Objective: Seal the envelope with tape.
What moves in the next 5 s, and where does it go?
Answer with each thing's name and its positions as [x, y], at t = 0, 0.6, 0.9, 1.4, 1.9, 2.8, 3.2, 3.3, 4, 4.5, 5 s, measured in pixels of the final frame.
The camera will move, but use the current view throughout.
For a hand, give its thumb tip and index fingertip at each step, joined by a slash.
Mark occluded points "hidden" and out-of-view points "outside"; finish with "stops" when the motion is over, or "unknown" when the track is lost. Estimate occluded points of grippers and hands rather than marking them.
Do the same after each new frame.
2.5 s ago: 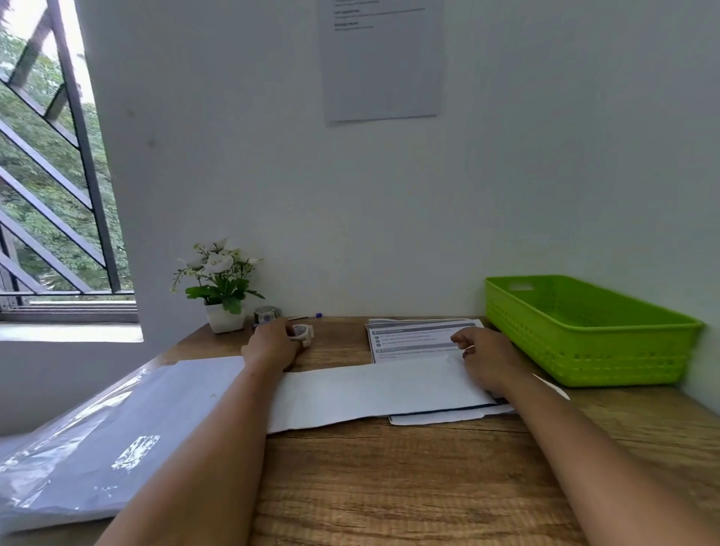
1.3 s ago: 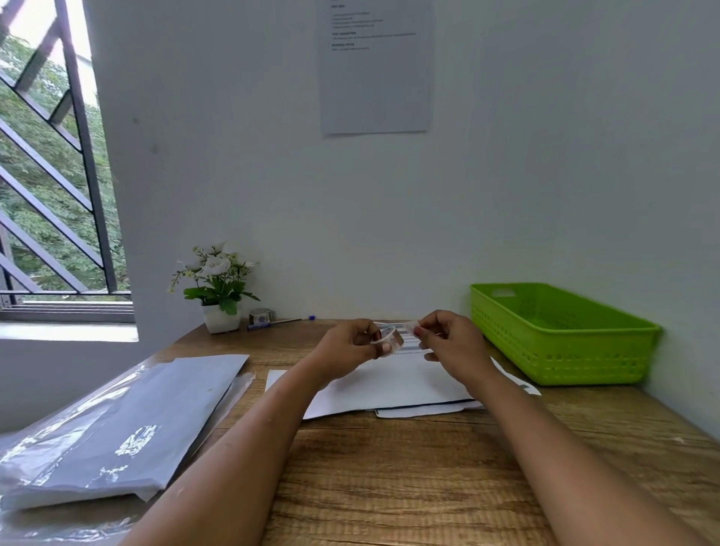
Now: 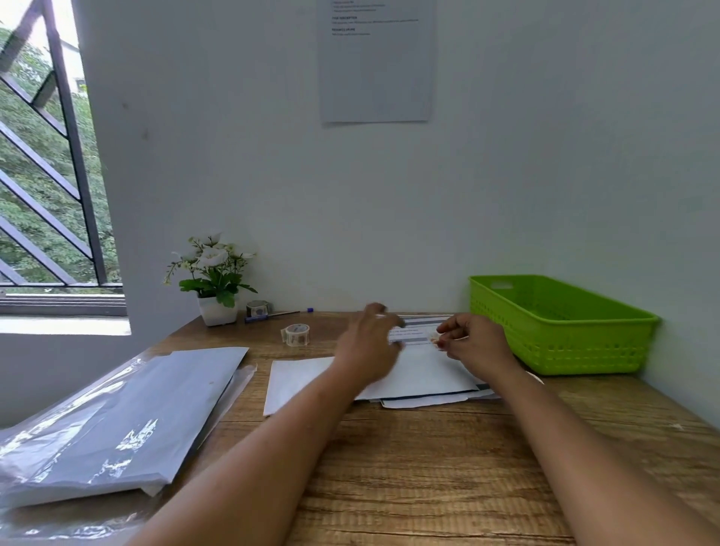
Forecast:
left hand: [405, 342]/[407, 320] [426, 365]/[423, 352] [426, 364]/[418, 357] [426, 364]/[421, 349] [426, 364]/[420, 349] [427, 362]/[419, 347] [424, 362]/[418, 347] [422, 361]/[418, 347] [423, 361]/[426, 348] [395, 366]/[368, 342] [359, 340]/[347, 334]
right hand: [436, 345]/[437, 333] [433, 354]/[431, 344] [444, 347]/[432, 343] [438, 353]/[432, 348] [436, 356]/[430, 352] [454, 358]/[436, 353] [462, 353]/[423, 355] [467, 354]/[424, 355] [470, 359]/[429, 355] [457, 360]/[446, 344] [440, 345]/[442, 334]

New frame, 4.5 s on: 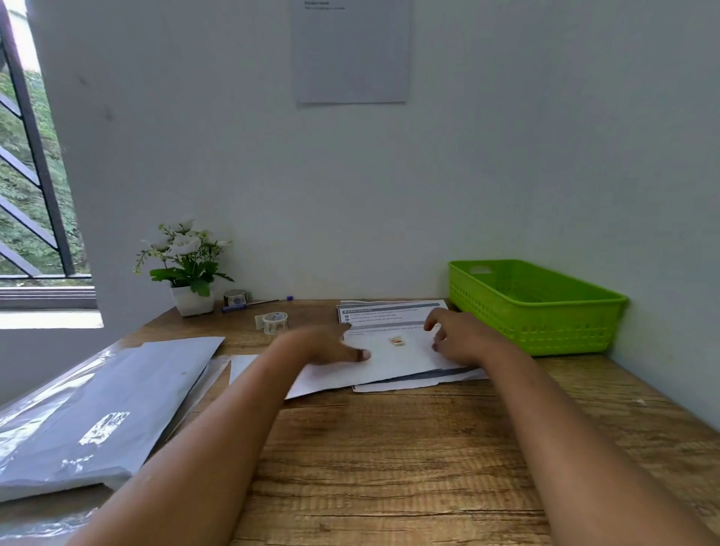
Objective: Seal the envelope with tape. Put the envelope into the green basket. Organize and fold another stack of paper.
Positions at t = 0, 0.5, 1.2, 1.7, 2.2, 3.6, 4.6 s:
long white envelope: [349, 367] [333, 366] [353, 292] [489, 247] [570, 291] [546, 297] [546, 297]
printed paper sheets: [391, 317] [391, 317] [391, 317] [391, 317] [391, 317] [398, 342] [395, 349]
left hand: [372, 352]/[347, 329] [337, 327]/[325, 321] [326, 291]/[310, 275] [498, 274]/[473, 252] [548, 298]/[534, 288] [351, 340]/[344, 325] [360, 337]/[353, 310]
right hand: [434, 344]/[423, 329] [417, 330]/[419, 319] [380, 320]/[377, 314] [514, 269]/[515, 269] [586, 287]/[592, 285] [383, 337]/[394, 326] [407, 339]/[428, 310]

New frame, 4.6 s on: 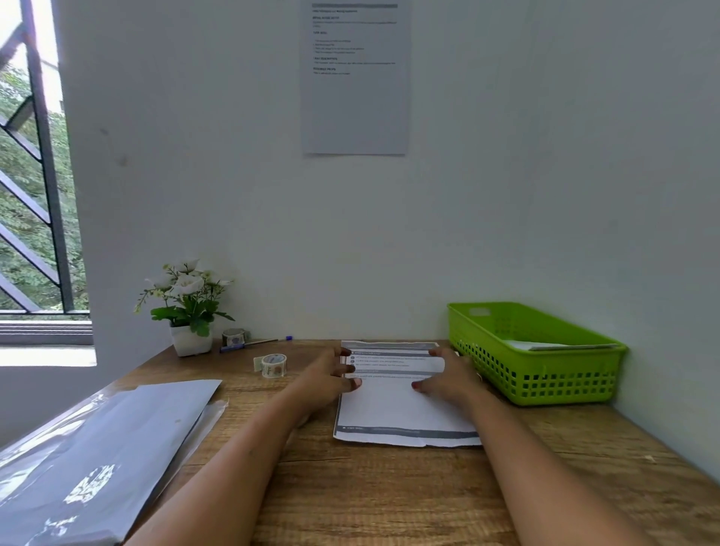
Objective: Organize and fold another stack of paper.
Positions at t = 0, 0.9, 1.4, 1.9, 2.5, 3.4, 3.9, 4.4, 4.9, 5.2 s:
printed paper sheets: [396, 396] [389, 386] [387, 376] [376, 394] [380, 393] [389, 390] [377, 382] [382, 388] [380, 370] [373, 362]
left hand: [361, 382]/[353, 354] [334, 354]/[317, 315] [330, 331]/[333, 322] [345, 330]/[348, 323] [332, 331]/[342, 333] [321, 355]/[324, 346] [314, 356]/[318, 349] [303, 348]/[322, 348] [318, 365]/[324, 350] [306, 359]/[318, 348]
right hand: [408, 384]/[428, 354] [440, 357]/[448, 317] [419, 335]/[426, 301] [380, 341]/[375, 340] [421, 345]/[416, 350] [446, 311]/[438, 317] [426, 344]/[432, 337] [425, 353]/[431, 343] [427, 345]/[429, 333] [432, 357]/[424, 344]

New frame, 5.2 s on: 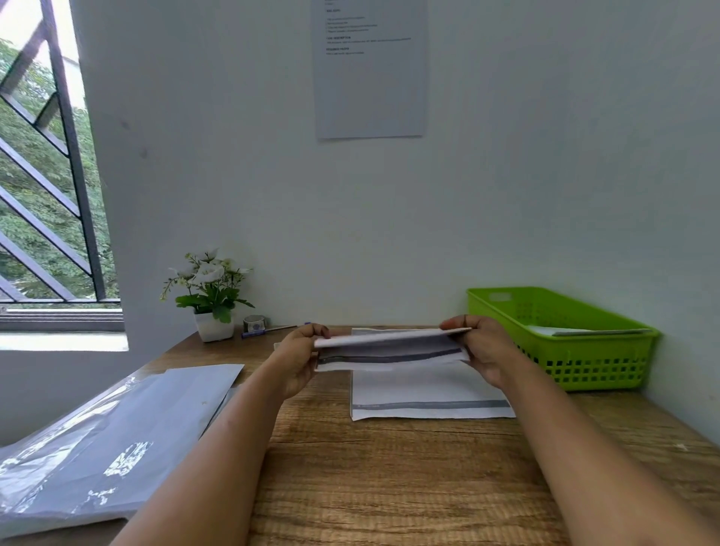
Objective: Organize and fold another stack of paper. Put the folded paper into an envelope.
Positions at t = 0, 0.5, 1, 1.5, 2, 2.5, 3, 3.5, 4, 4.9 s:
printed paper sheets: [390, 347] [386, 339] [385, 334] [383, 335] [381, 322] [398, 319] [374, 358] [355, 354] [358, 355] [393, 372]
long white envelope: [146, 430] [146, 430] [146, 430] [146, 430] [146, 430] [146, 430] [146, 430] [146, 430] [179, 418] [298, 308]
left hand: [324, 344]/[336, 334] [332, 338]/[332, 314] [365, 321]/[370, 319] [354, 313]/[359, 315] [310, 314]/[317, 320] [259, 338]/[266, 336] [295, 364]/[292, 344] [238, 351]/[219, 339] [200, 413]/[139, 412] [268, 302]/[256, 291]
right hand: [450, 343]/[442, 329] [459, 322]/[438, 315] [409, 322]/[404, 327] [410, 325]/[410, 330] [437, 303]/[438, 310] [426, 316]/[423, 321] [377, 372]/[385, 375] [358, 380]/[361, 384] [363, 382]/[365, 387] [342, 342]/[343, 324]

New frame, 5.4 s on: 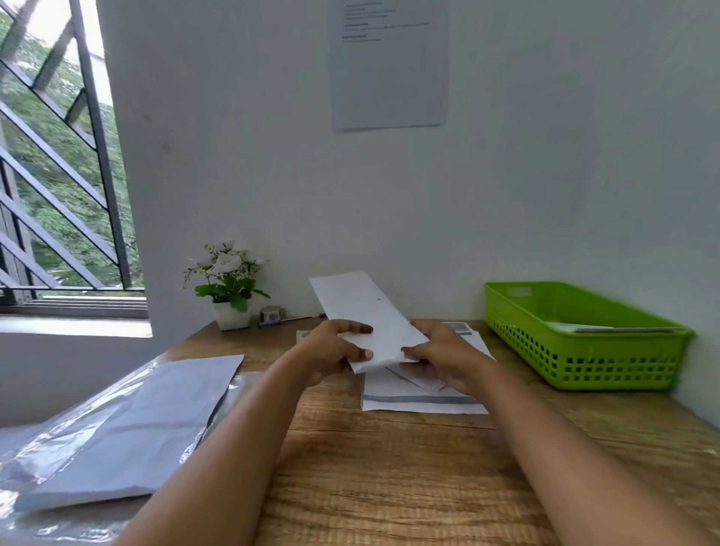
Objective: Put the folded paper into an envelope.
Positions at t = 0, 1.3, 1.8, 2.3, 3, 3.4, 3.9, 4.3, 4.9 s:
printed paper sheets: [425, 375] [435, 324] [390, 323] [400, 320] [411, 326] [412, 323] [408, 329] [415, 324] [446, 344]
long white envelope: [367, 319] [367, 350] [366, 373] [375, 358] [375, 358] [370, 354] [376, 357] [376, 353] [372, 352]
left hand: [372, 360]/[374, 334] [386, 387]/[382, 368] [381, 329]/[364, 308] [372, 384]/[377, 364] [365, 391]/[374, 379] [355, 385]/[364, 384] [390, 383]/[370, 376] [387, 386]/[383, 376] [368, 369]/[364, 366]
right hand: [400, 350]/[392, 332] [467, 316]/[467, 319] [421, 336]/[424, 334] [442, 308]/[427, 304] [447, 314]/[437, 311] [430, 315]/[426, 315] [425, 323]/[426, 326] [430, 317]/[423, 307] [443, 334]/[416, 329]

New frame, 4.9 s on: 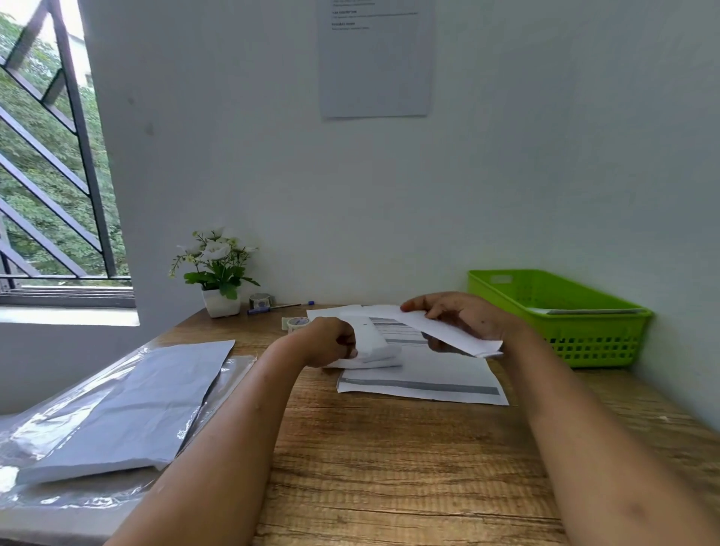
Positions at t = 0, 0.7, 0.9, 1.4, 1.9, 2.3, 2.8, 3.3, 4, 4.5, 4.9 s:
printed paper sheets: [430, 325] [440, 327] [434, 332] [403, 347] [391, 332] [391, 333] hidden hidden hidden hidden hidden
long white envelope: [360, 335] [352, 330] [352, 330] [372, 320] [363, 311] [382, 311] [392, 314] [378, 331] [372, 322] [373, 319] [376, 309]
left hand: [356, 352]/[352, 349] [352, 372]/[353, 362] [351, 369]/[353, 359] [375, 360]/[384, 342] [367, 351]/[377, 328] [382, 353]/[395, 328] [381, 353]/[401, 336] [375, 372]/[375, 364] [368, 352]/[371, 348] [367, 318]/[370, 317] [358, 308]/[358, 312]
right hand: [427, 317]/[402, 312] [444, 322]/[429, 329] [431, 323]/[418, 334] [395, 332]/[403, 335] [418, 338]/[413, 328] [397, 328]/[411, 299] [400, 338]/[409, 308] [400, 367]/[400, 363] [376, 369]/[373, 358] [375, 318]/[375, 319] [397, 304]/[389, 308]

